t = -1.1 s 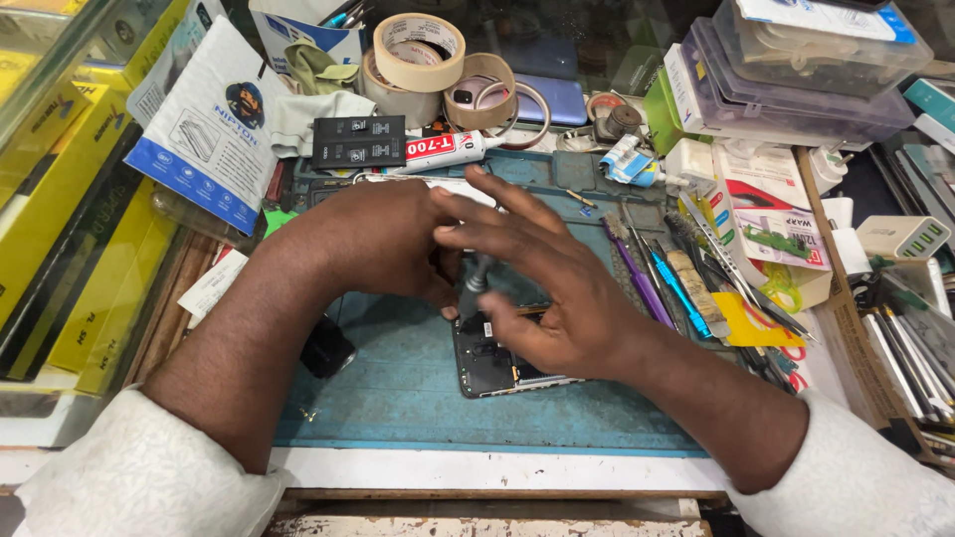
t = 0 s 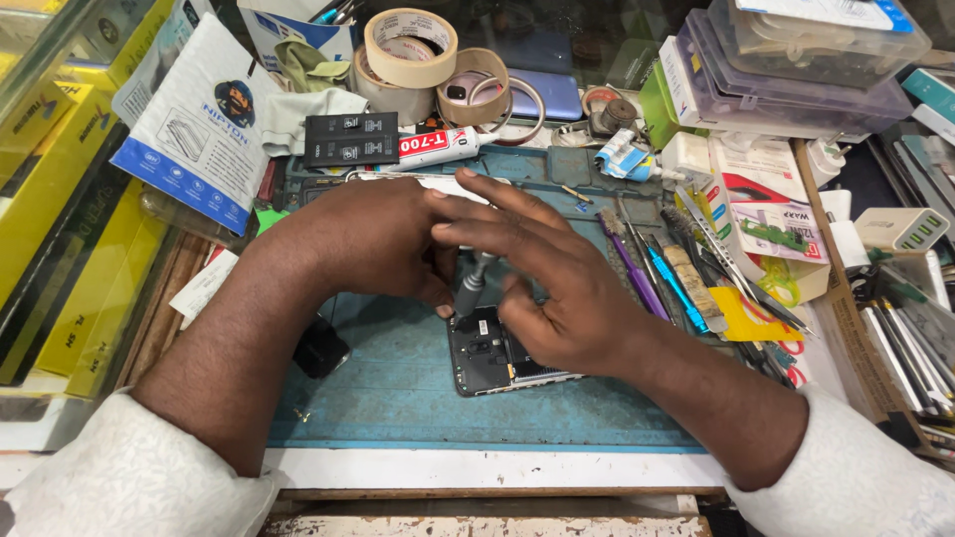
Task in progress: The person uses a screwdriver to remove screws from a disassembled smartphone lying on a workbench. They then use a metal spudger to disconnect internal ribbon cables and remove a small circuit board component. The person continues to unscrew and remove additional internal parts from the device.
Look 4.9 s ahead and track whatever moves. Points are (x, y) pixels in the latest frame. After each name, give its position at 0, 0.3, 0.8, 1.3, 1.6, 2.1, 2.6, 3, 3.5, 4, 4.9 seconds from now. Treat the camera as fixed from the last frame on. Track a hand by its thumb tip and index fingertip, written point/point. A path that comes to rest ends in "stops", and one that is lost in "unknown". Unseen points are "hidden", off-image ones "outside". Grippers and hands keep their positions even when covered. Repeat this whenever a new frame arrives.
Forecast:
grey precision screwdriver: (473, 279) (470, 280) (468, 279) (466, 278) (467, 276) (503, 230) (544, 182) (529, 212) (470, 308) (466, 323) (463, 316)
left hand: (443, 319)/(440, 273) (436, 315)/(435, 277) (436, 315)/(434, 282) (436, 315)/(431, 282) (432, 316)/(430, 282) (433, 303)/(449, 281) (457, 234)/(456, 222) (444, 243)/(437, 229) (425, 310)/(423, 277) (422, 297)/(424, 281) (435, 318)/(440, 266)
right hand: (517, 281)/(437, 232) (495, 301)/(441, 237) (491, 294)/(442, 231) (498, 287)/(439, 232) (464, 306)/(439, 229) (502, 261)/(500, 161) (538, 206)/(560, 111) (521, 235)/(527, 140) (466, 342)/(434, 265) (459, 368)/(429, 293) (503, 312)/(424, 276)

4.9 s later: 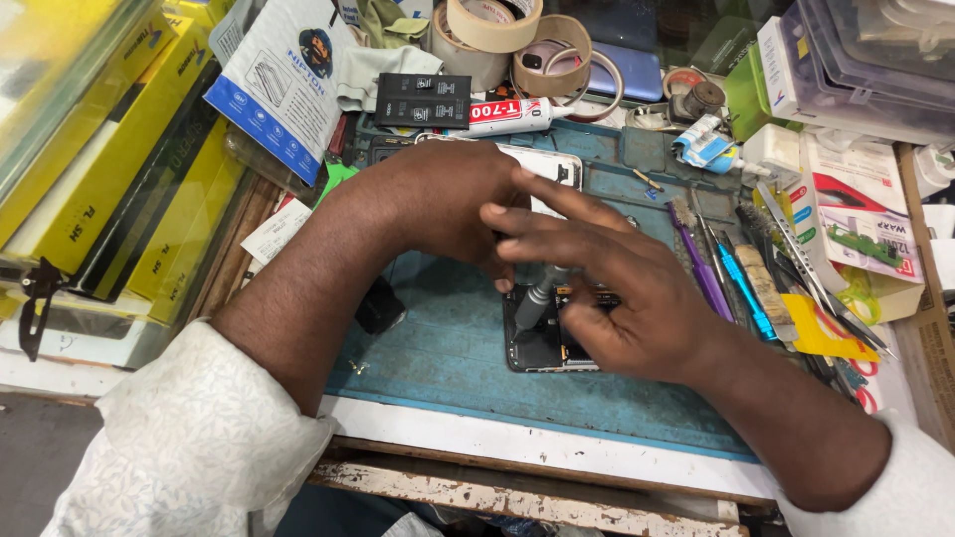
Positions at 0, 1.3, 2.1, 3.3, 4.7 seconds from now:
grey precision screwdriver: (539, 292) (540, 293) (541, 286) (605, 201) (540, 312)
left hand: (499, 292)/(509, 241) (500, 287)/(504, 250) (493, 276)/(499, 251) (519, 269)/(526, 256) (497, 275)/(502, 257)
right hand: (577, 294)/(507, 246) (524, 336)/(510, 254) (545, 314)/(512, 236) (592, 227)/(616, 131) (531, 352)/(513, 275)

